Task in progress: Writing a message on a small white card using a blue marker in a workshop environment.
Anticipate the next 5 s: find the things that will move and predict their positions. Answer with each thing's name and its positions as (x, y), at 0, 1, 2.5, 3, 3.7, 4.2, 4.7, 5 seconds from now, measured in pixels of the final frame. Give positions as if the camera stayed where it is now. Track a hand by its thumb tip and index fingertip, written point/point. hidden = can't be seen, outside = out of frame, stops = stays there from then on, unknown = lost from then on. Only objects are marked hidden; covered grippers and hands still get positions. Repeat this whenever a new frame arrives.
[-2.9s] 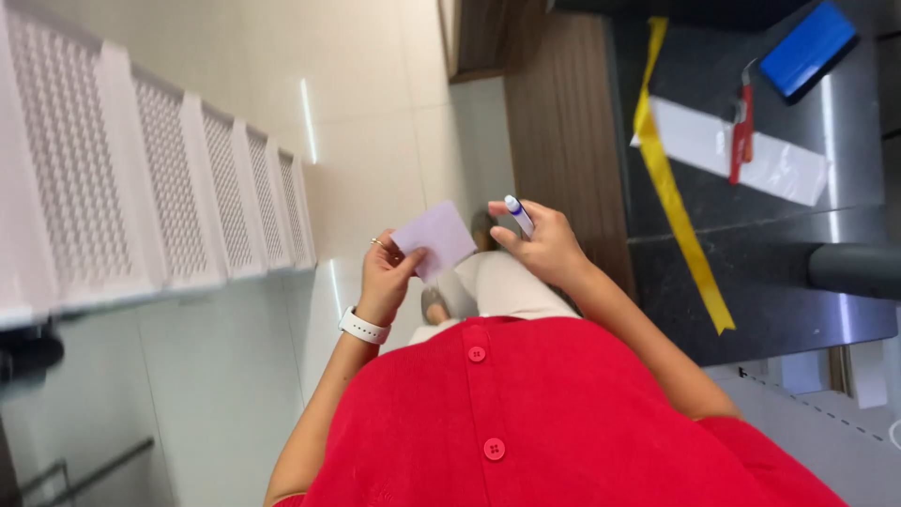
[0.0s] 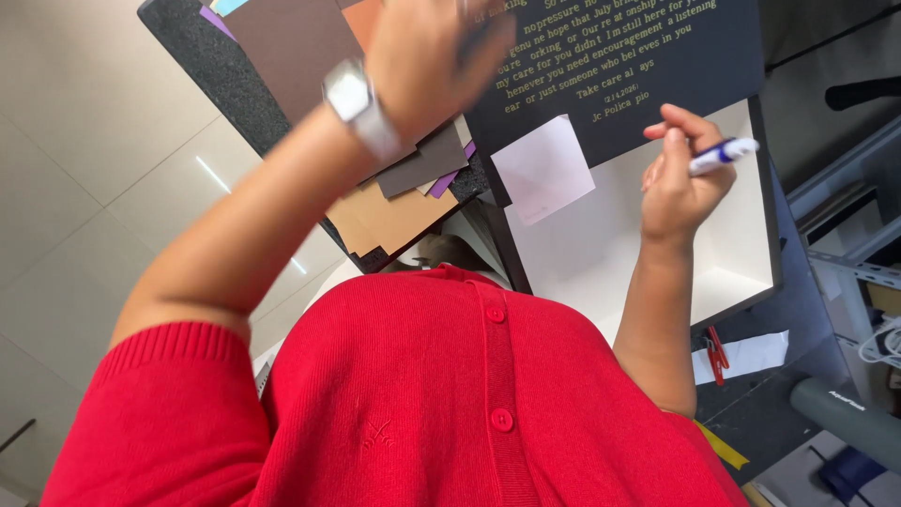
blue and white pen: (715, 158) (582, 149) (553, 77) (591, 34) (633, 89) (594, 143) (585, 147) (611, 110)
right hand: (678, 132)/(666, 111) (511, 133)/(537, 154) (539, 71)/(534, 41) (567, 30)/outside (582, 51)/(586, 37) (520, 131)/(547, 151) (520, 132)/(548, 156) (530, 93)/(553, 86)

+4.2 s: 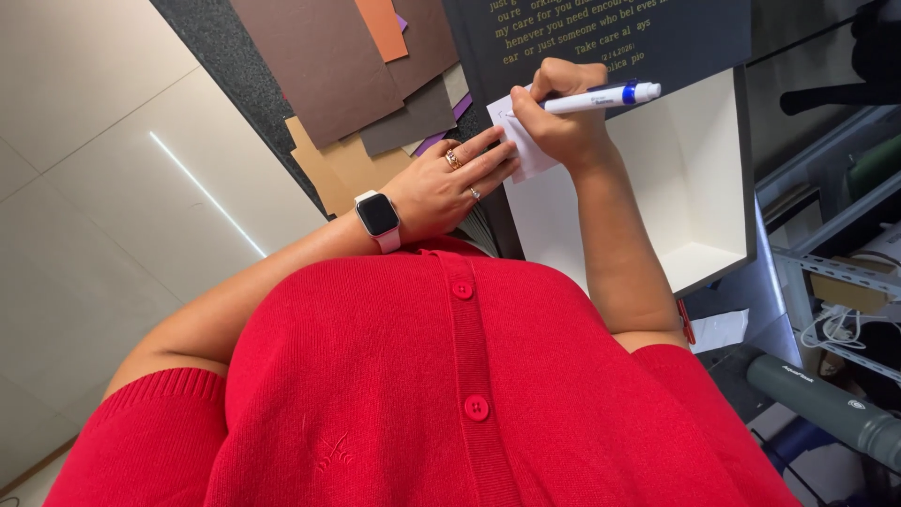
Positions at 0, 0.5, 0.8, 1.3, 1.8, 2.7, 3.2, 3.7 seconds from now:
blue and white pen: (588, 101) (579, 105) (609, 64) (517, 39) (541, 22) (568, 0) outside outside
right hand: (515, 87)/(541, 109) (514, 89)/(542, 114) (529, 43)/(552, 37) (485, 31)/outside (516, 1)/outside outside outside outside

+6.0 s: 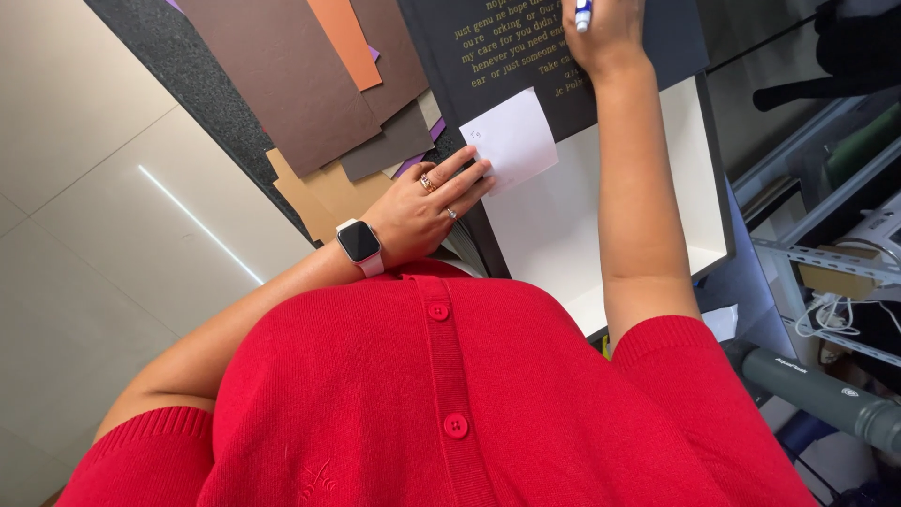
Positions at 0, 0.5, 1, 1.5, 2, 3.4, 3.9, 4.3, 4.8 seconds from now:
small white card: (508, 141) (509, 144) (509, 143) (511, 142) (510, 141) (493, 152) (510, 142) stops
blue and white pen: hidden hidden hidden (613, 29) (609, 21) (492, 82) (550, 58) (541, 58) (582, 39)

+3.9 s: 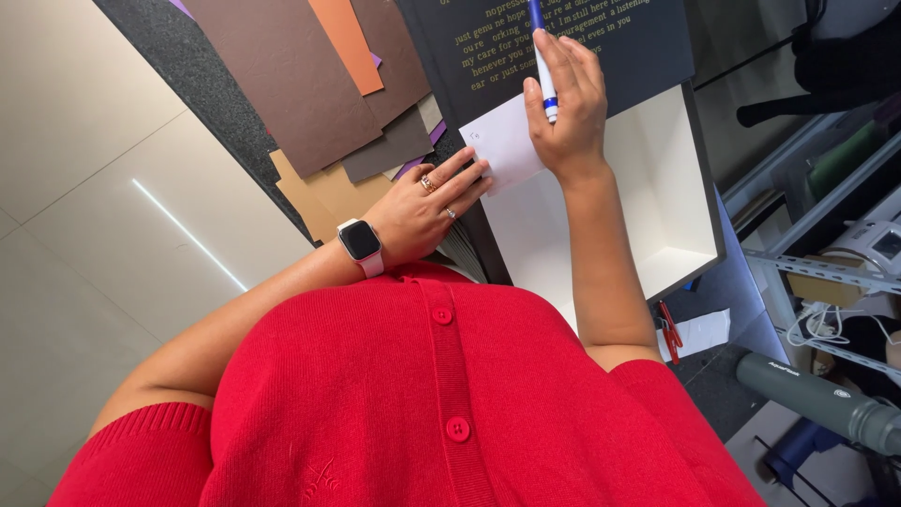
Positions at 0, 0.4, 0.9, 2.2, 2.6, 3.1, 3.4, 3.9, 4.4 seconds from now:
blue and white pen: (543, 62) (535, 62) (573, 44) (591, 48) (590, 52) (543, 77) (542, 79) (610, 55) (576, 90)
right hand: (533, 79)/(537, 35) (522, 86)/(528, 40) (560, 58)/(566, 14) (576, 59)/(593, 11) (578, 67)/(588, 23) (538, 103)/(541, 62) (538, 103)/(539, 64) (604, 66)/(619, 33) (562, 86)/(551, 66)

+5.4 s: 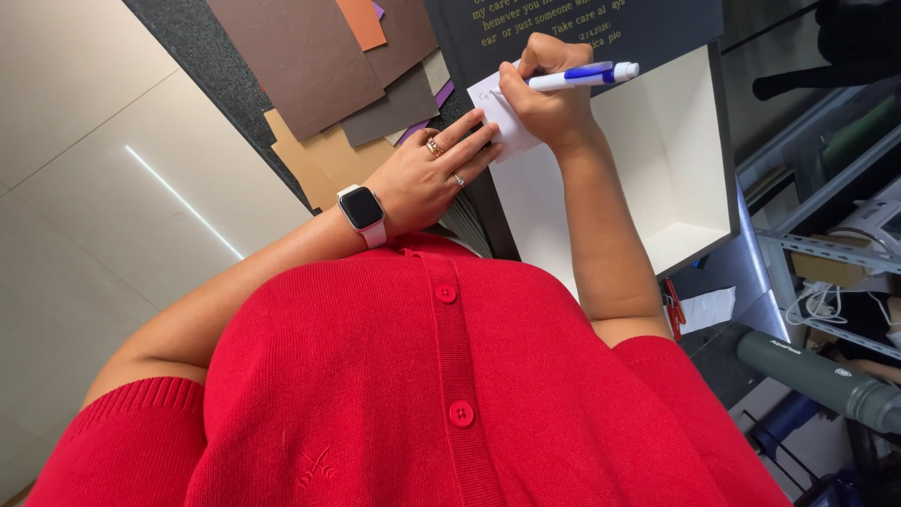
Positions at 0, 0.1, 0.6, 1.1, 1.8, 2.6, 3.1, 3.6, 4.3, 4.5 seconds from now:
small white card: (507, 115) (506, 116) (506, 115) (506, 115) (510, 115) (509, 115) (514, 107) (518, 101) stops
blue and white pen: (567, 79) (568, 77) (543, 93) (542, 75) (577, 68) (579, 77) (560, 69) (591, 36) stops
right hand: (506, 65)/(534, 87) (506, 65)/(534, 86) (503, 77)/(503, 60) (511, 62)/(503, 33) (511, 58)/(541, 79) (507, 53)/(532, 74) (545, 30)/(550, 0) (560, 9)/outside stops

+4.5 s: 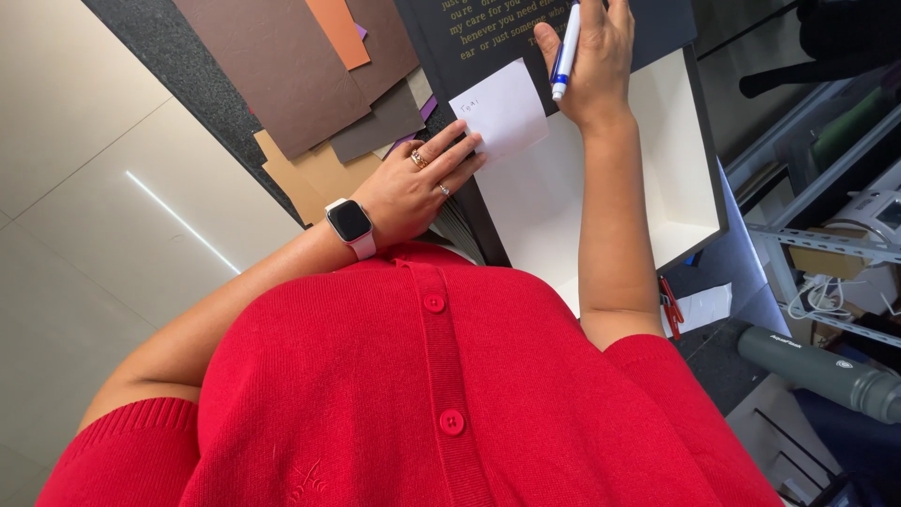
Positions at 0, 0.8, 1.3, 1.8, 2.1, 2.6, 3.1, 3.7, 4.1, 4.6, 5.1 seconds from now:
blue and white pen: (567, 46) (574, 38) (573, 39) (595, 53) (567, 71) (556, 81) (566, 78) (574, 71) (566, 77) (577, 62) (550, 61)
right hand: (539, 22)/outside (551, 16)/outside (549, 17)/outside (560, 18)/(549, 3) (486, 63)/(511, 73) (491, 72)/(520, 95) (490, 54)/(506, 62) (508, 61)/(535, 82) (506, 66)/(535, 84) (513, 42)/(530, 59) (538, 52)/(539, 18)

